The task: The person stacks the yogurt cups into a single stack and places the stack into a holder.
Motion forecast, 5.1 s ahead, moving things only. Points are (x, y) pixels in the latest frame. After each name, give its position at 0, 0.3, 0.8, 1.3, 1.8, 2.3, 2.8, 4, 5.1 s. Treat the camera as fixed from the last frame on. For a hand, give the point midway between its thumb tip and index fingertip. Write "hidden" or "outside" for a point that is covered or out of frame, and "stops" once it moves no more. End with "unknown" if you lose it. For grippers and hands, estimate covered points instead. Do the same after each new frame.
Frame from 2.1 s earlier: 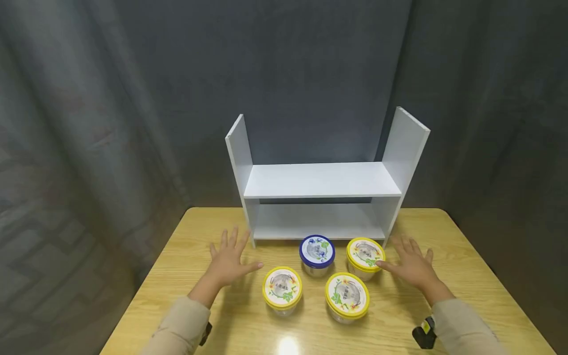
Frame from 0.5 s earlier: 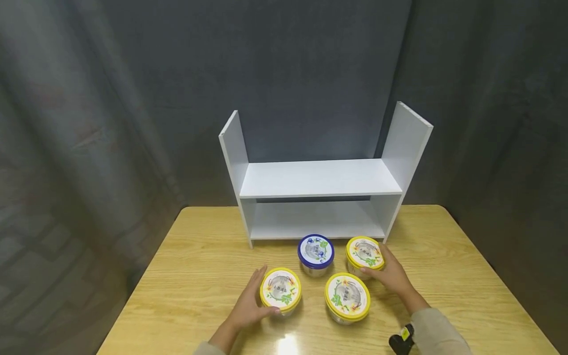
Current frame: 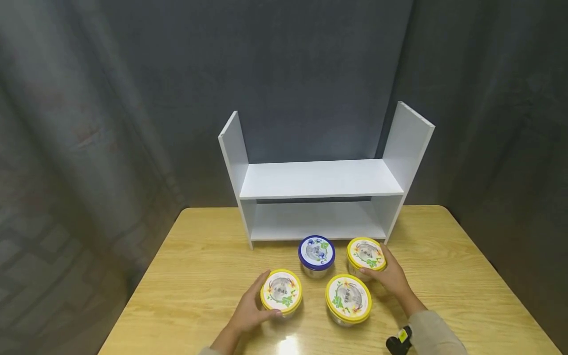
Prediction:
yogurt cup with yellow lid: (281, 294) (282, 294) (280, 293) (281, 294) (281, 293) (281, 294) (279, 298) (279, 308) (280, 309)
yogurt cup with yellow lid: (365, 257) (365, 257) (368, 252) (363, 242) (335, 248) (310, 260) (294, 268) (280, 279) (279, 279)

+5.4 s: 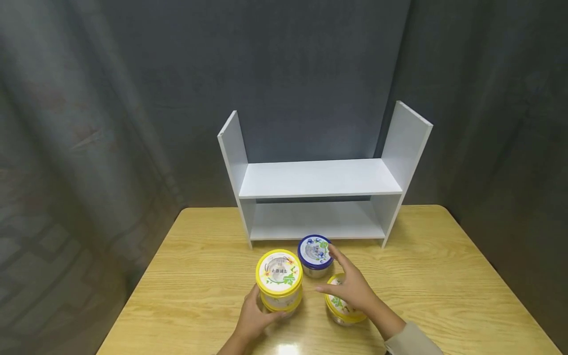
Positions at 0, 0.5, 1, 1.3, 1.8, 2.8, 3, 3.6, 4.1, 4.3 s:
yogurt cup with yellow lid: (344, 304) (344, 304) (344, 304) (346, 299) (346, 300) (345, 294) (344, 290) (341, 270) (336, 256) (328, 253)
right hand: (327, 268) (344, 278) (350, 290) (352, 296) (354, 302) (354, 294) (353, 289) (351, 268) (347, 250) (339, 246)

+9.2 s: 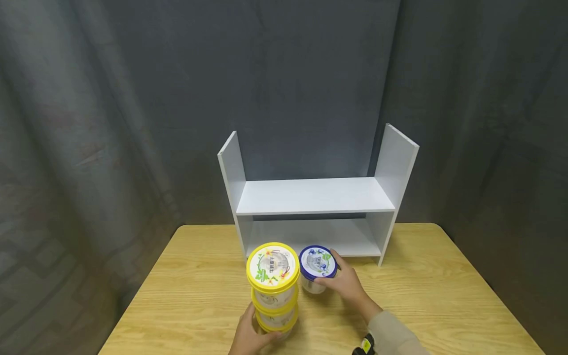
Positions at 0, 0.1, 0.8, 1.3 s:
yogurt cup with blue lid: (318, 268) (318, 265) (311, 237) (307, 216)
right hand: (327, 267) (329, 264) (331, 232) (325, 209)

